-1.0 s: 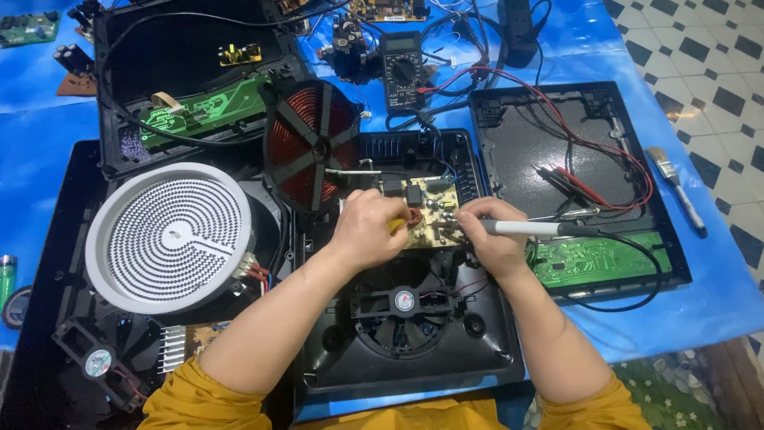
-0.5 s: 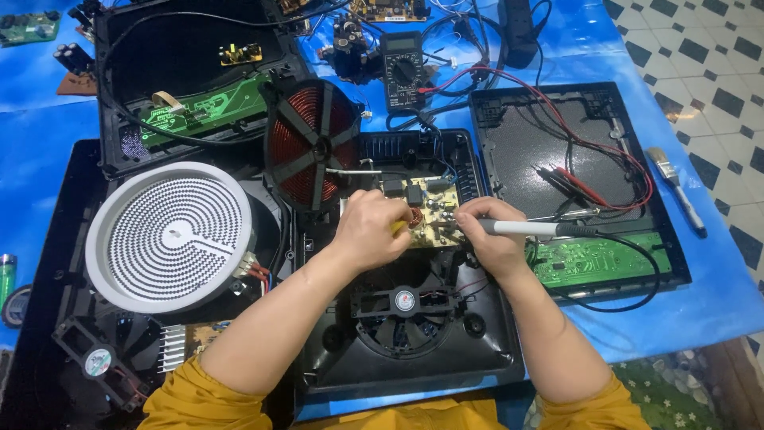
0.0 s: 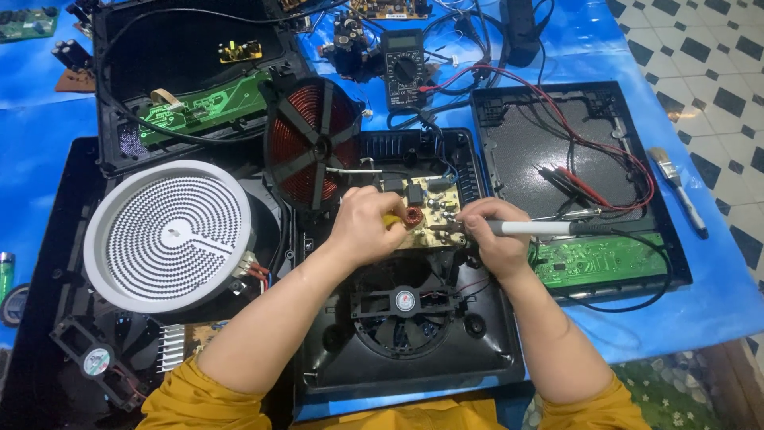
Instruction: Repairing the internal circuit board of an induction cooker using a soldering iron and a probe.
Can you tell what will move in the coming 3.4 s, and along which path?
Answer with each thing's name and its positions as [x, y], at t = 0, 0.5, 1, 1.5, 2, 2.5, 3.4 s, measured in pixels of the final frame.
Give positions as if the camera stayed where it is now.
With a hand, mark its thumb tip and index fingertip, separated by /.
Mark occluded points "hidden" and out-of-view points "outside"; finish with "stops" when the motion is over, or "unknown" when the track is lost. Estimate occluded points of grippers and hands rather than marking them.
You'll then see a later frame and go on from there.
white-handled soldering iron: [519, 227] [518, 222] [516, 223] [500, 233] [491, 232] [486, 235] [486, 237]
yellow-handled probe: [390, 220] [388, 218] [389, 217] [369, 202] stops
left hand: [398, 226]/[403, 221] [394, 227]/[398, 221] [394, 226]/[398, 219] [374, 211]/[380, 208] stops
right hand: [463, 207]/[463, 221] [464, 206]/[465, 215] [462, 211]/[463, 218] [442, 232]/[449, 222] [438, 232]/[443, 225] [435, 236]/[439, 228] [435, 237]/[440, 227]

